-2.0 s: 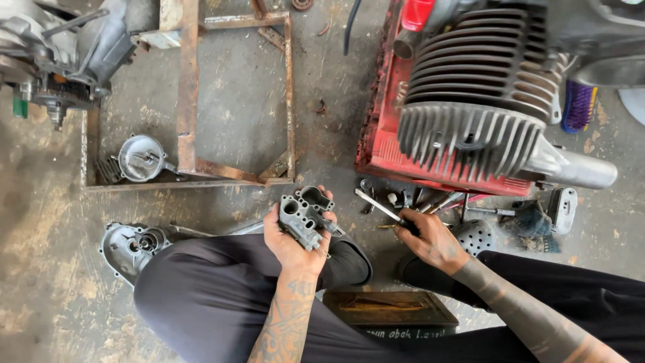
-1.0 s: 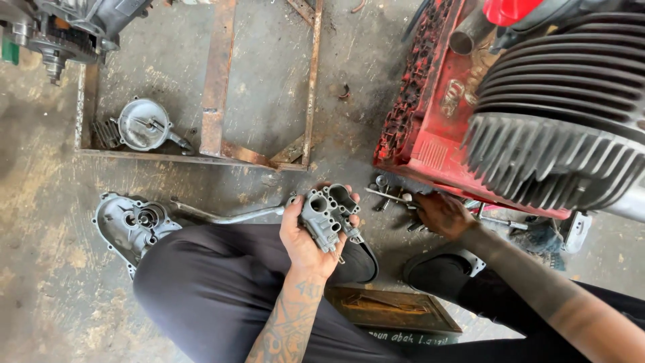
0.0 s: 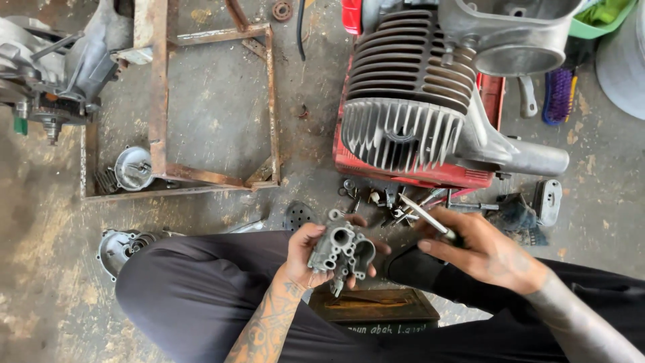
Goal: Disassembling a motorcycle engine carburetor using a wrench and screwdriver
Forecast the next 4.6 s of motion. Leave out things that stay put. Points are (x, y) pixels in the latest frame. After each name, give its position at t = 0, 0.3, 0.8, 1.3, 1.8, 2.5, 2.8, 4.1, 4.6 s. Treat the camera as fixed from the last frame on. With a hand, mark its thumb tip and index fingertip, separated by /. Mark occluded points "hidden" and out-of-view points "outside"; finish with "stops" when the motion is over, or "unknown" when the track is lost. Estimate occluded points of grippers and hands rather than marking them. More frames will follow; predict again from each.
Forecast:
grey metal carburetor body: (342, 252) (370, 278) (378, 269) (376, 259) (317, 219) (287, 220) (284, 221) (287, 226) (283, 227)
green-handled flathead screwdriver: (443, 230) (409, 243) (409, 230) (428, 235) (412, 232) (394, 278) (398, 274) (400, 270) (395, 268)
left hand: (322, 227)/(365, 222) (363, 239)/(403, 262) (349, 214)/(383, 236) (341, 317)/(376, 245) (299, 218)/(327, 192) (250, 223)/(286, 183) (245, 224)/(282, 183) (260, 239)/(285, 191) (246, 232)/(281, 189)
right hand: (426, 249)/(420, 232) (398, 268)/(382, 234) (402, 265)/(386, 231) (413, 270)/(402, 224) (404, 251)/(387, 233) (392, 276)/(370, 287) (396, 276)/(377, 290) (395, 276)/(383, 290) (389, 275)/(382, 278)

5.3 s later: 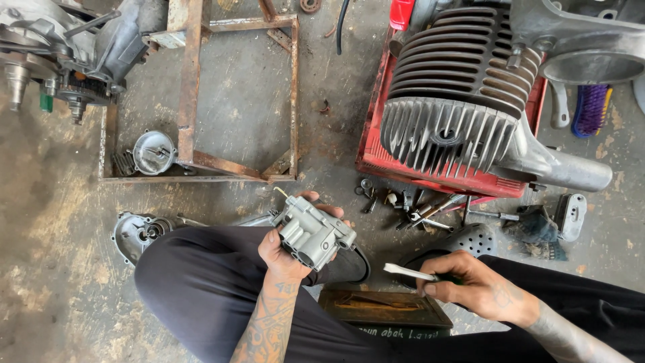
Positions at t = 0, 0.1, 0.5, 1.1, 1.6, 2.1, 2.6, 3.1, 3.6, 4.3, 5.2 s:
grey metal carburetor body: (312, 233) (313, 233) (315, 233) (316, 231) (315, 232) (315, 229) (316, 230) (317, 230) (324, 230) (331, 227) (333, 226)
green-handled flathead screwdriver: (433, 278) (437, 281) (452, 285) (441, 260) (440, 241) (440, 244) (450, 262) (453, 271) (443, 273) (421, 269) (437, 293)
left hand: (275, 236)/(312, 194) (275, 235)/(312, 193) (277, 235)/(316, 192) (277, 231)/(317, 191) (273, 230)/(314, 193) (274, 229)/(314, 192) (279, 227)/(318, 190) (280, 226)/(320, 190) (288, 225)/(327, 192) (299, 220)/(335, 192) (300, 220)/(334, 193)
right hand: (427, 290)/(419, 298) (434, 294)/(424, 302) (449, 296)/(434, 308) (442, 268)/(416, 281) (425, 248)/(414, 249) (426, 253)/(416, 257) (443, 261)/(428, 277) (451, 270)/(421, 280) (441, 259)/(414, 277) (416, 263)/(407, 277) (412, 268)/(403, 279)

